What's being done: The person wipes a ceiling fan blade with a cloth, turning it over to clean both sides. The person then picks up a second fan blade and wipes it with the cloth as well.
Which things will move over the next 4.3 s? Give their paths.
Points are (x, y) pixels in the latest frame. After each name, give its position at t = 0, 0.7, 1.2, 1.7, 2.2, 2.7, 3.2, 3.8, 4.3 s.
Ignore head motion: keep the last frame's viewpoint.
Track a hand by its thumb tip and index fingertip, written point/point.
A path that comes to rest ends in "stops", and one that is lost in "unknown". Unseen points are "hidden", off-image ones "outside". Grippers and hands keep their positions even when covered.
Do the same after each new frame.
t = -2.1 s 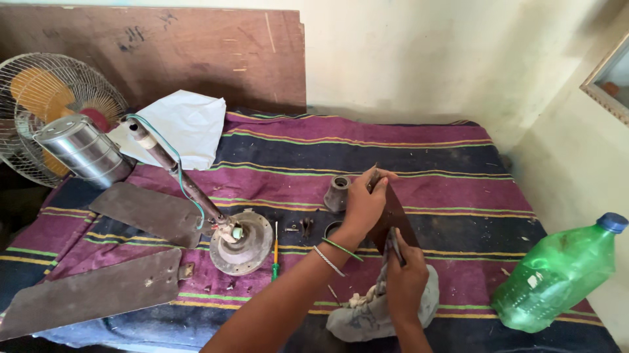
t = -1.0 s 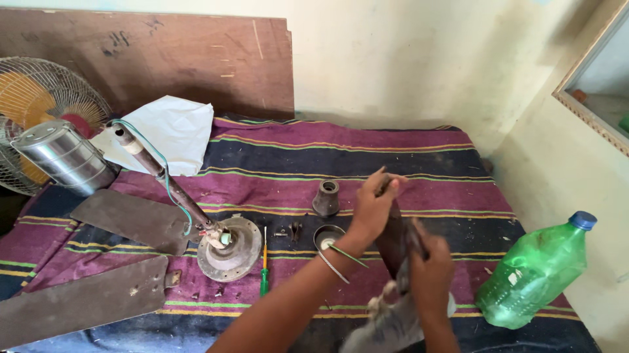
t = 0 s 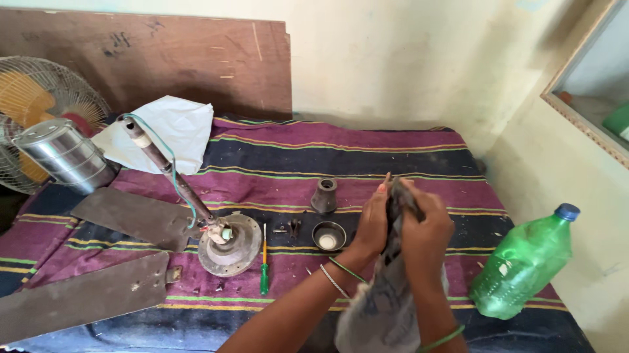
dark brown ceiling fan blade: (390, 221) (395, 222) (394, 226) (394, 230) (393, 234) (389, 232) (384, 229) (377, 219) (380, 231)
grey printed cloth: (383, 304) (386, 304) (423, 297) (403, 267) (397, 288) (377, 289) (376, 285) (374, 292) (377, 286)
left hand: (379, 186)/(397, 174) (386, 180)/(413, 185) (415, 185)/(442, 187) (425, 173)/(428, 165) (404, 175)/(402, 188) (396, 174)/(402, 188) (393, 172)/(397, 182) (378, 171)/(360, 160) (390, 187)/(387, 192)
right hand: (406, 203)/(406, 179) (406, 222)/(405, 201) (425, 185)/(435, 169) (439, 164)/(437, 161) (420, 199)/(428, 179) (401, 218)/(400, 201) (407, 207)/(411, 185) (392, 232)/(384, 208) (398, 200)/(401, 183)

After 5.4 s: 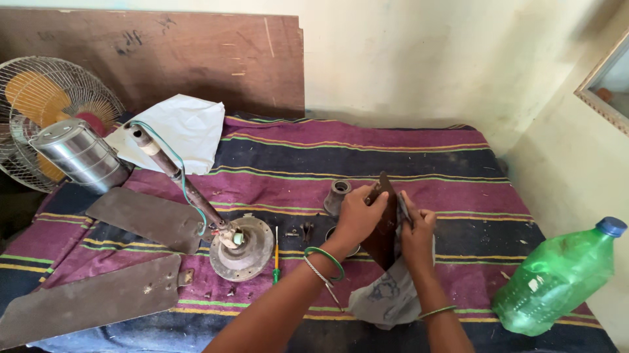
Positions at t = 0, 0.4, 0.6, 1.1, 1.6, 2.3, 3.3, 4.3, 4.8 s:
dark brown ceiling fan blade: (384, 227) (369, 228) (367, 229) (375, 233) (389, 237) (397, 239) (410, 226) (408, 226) (430, 233)
grey printed cloth: (387, 294) (394, 308) (396, 313) (407, 324) (420, 336) (398, 331) (387, 321) (391, 321) (460, 311)
left hand: (385, 194)/(380, 201) (357, 191)/(354, 199) (349, 189)/(347, 198) (352, 187)/(351, 195) (369, 188)/(355, 163) (380, 198)/(373, 172) (402, 186)/(409, 183) (423, 191)/(415, 186) (420, 185)/(414, 182)
right hand: (406, 220)/(405, 194) (404, 243)/(405, 226) (409, 253)/(412, 240) (417, 271)/(421, 272) (415, 299)/(416, 301) (406, 291)/(412, 266) (395, 256)/(401, 229) (407, 249)/(416, 226) (489, 202)/(507, 186)

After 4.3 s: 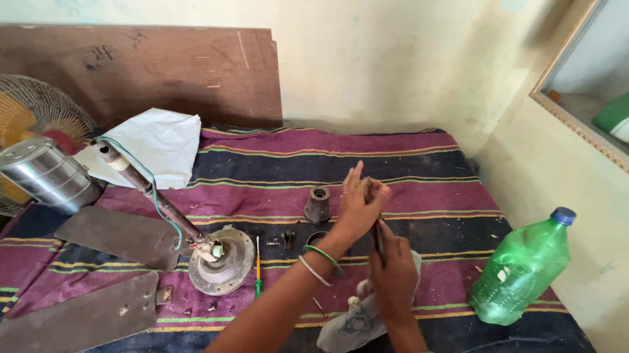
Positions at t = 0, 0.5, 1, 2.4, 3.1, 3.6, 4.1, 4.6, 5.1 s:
dark brown ceiling fan blade: (378, 224) (398, 228) (400, 207) (377, 212) (370, 221) (371, 221) (353, 212) (355, 226) (362, 228)
grey printed cloth: (366, 316) (429, 300) (375, 288) (373, 289) (369, 321) (364, 321) (365, 295) (373, 316) (376, 319)
left hand: (389, 189)/(383, 185) (386, 183)/(381, 181) (386, 181)/(379, 186) (369, 179)/(362, 186) (344, 179)/(339, 177) (342, 173)/(339, 172) (330, 176)/(329, 176) (320, 182)/(320, 183) (328, 179)/(325, 182)
right hand: (378, 246)/(384, 223) (449, 195)/(463, 179) (389, 238)/(399, 206) (401, 215)/(411, 194) (390, 269)/(394, 260) (369, 280)/(377, 256) (375, 239)/(382, 212) (390, 272)/(406, 257) (394, 284)/(410, 278)

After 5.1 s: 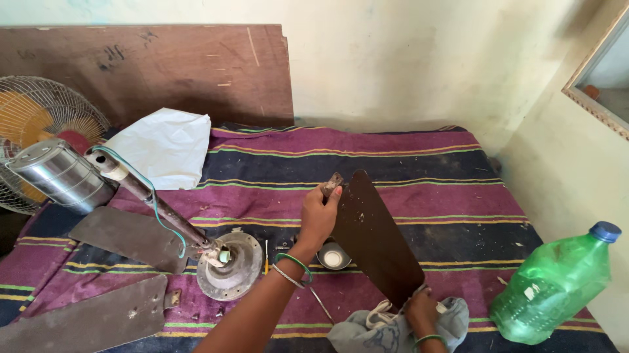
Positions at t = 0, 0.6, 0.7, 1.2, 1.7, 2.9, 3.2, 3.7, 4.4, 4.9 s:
dark brown ceiling fan blade: (375, 240) (374, 235) (372, 227) (367, 211) (368, 229) (387, 231) (388, 221) (402, 230) (406, 215) (408, 251)
grey printed cloth: (391, 329) (391, 314) (391, 297) (372, 298) (378, 309) (405, 299) (396, 309) (378, 330) (380, 330) outside
left hand: (339, 187)/(337, 189) (341, 185)/(339, 191) (344, 184)/(340, 189) (347, 183)/(343, 185) (343, 186)/(340, 188) (361, 181)/(358, 186) (370, 178)/(366, 180) (381, 180)/(375, 184) (394, 186)/(400, 167) (403, 190)/(401, 166)
right hand: (411, 294)/(428, 287) (416, 265)/(429, 257) (412, 238)/(430, 228) (371, 241)/(392, 219) (392, 257)/(411, 241) (405, 282)/(417, 261) (401, 262)/(411, 242) (399, 280)/(414, 262) (391, 261)/(414, 229) (427, 293)/(432, 262)

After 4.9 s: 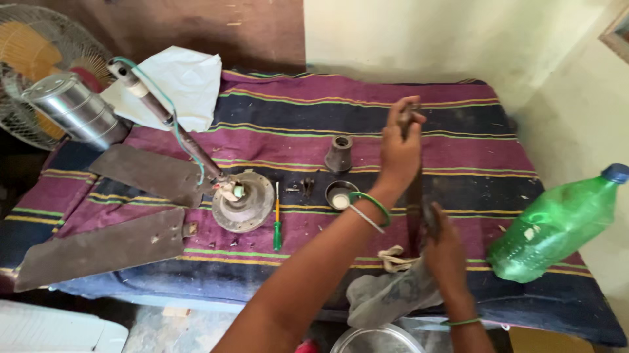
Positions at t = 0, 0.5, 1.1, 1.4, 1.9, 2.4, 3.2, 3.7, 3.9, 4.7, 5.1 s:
dark brown ceiling fan blade: (415, 186) (415, 180) (418, 167) (408, 159) (420, 150) (418, 139) (405, 160) (407, 164) (402, 167) (393, 162) (400, 161)
grey printed cloth: (398, 289) (387, 255) (345, 208) (345, 233) (371, 259) (390, 265) (375, 254) (367, 255) (368, 264) (357, 252) (370, 238)
left hand: (415, 127)/(416, 102) (416, 131)/(417, 99) (422, 121)/(424, 96) (412, 120)/(405, 96) (420, 132)/(403, 111) (417, 138)/(401, 113) (395, 140)/(384, 116) (400, 139)/(385, 116) (393, 139)/(378, 117) (382, 143)/(369, 123) (389, 145)/(378, 124)
right hand: (429, 229)/(437, 201) (408, 212)/(422, 186) (393, 194)/(425, 159) (393, 187)/(414, 158) (406, 190)/(428, 161) (405, 189)/(431, 153) (408, 202)/(430, 176) (390, 213)/(411, 190) (391, 223)/(409, 203) (392, 215)/(397, 185) (418, 190)/(424, 161)

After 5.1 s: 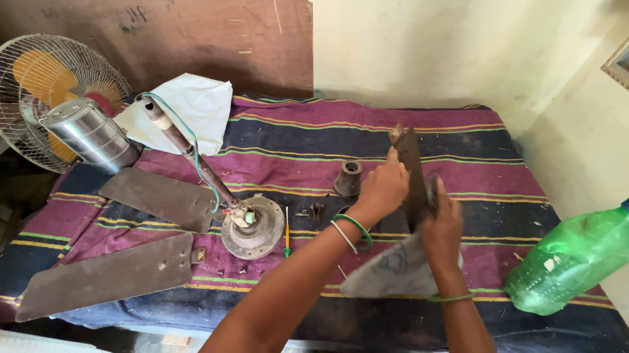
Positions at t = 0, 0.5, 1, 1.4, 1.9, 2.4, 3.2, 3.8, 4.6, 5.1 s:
dark brown ceiling fan blade: (415, 184) (415, 189) (415, 196) (412, 196) (399, 199) (394, 183) (417, 182) (399, 183) (427, 214) (431, 210)
grey printed cloth: (398, 270) (401, 287) (404, 299) (406, 298) (401, 305) (399, 299) stops
left hand: (404, 168)/(392, 147) (406, 167)/(393, 147) (401, 165)/(390, 146) (393, 166)/(387, 148) (376, 176)/(371, 173) (354, 153)/(363, 157) (400, 197)/(391, 166) (403, 180)/(417, 196) (392, 210)/(397, 198) (370, 238)/(376, 231)
right hand: (432, 213)/(438, 183) (425, 233)/(433, 210) (427, 257)/(430, 238) (425, 257)/(430, 241) (417, 283)/(429, 261) (446, 252)/(448, 251) (451, 268)/(455, 248) (418, 289)/(422, 258) (454, 280)/(457, 262) (468, 253)/(468, 240)

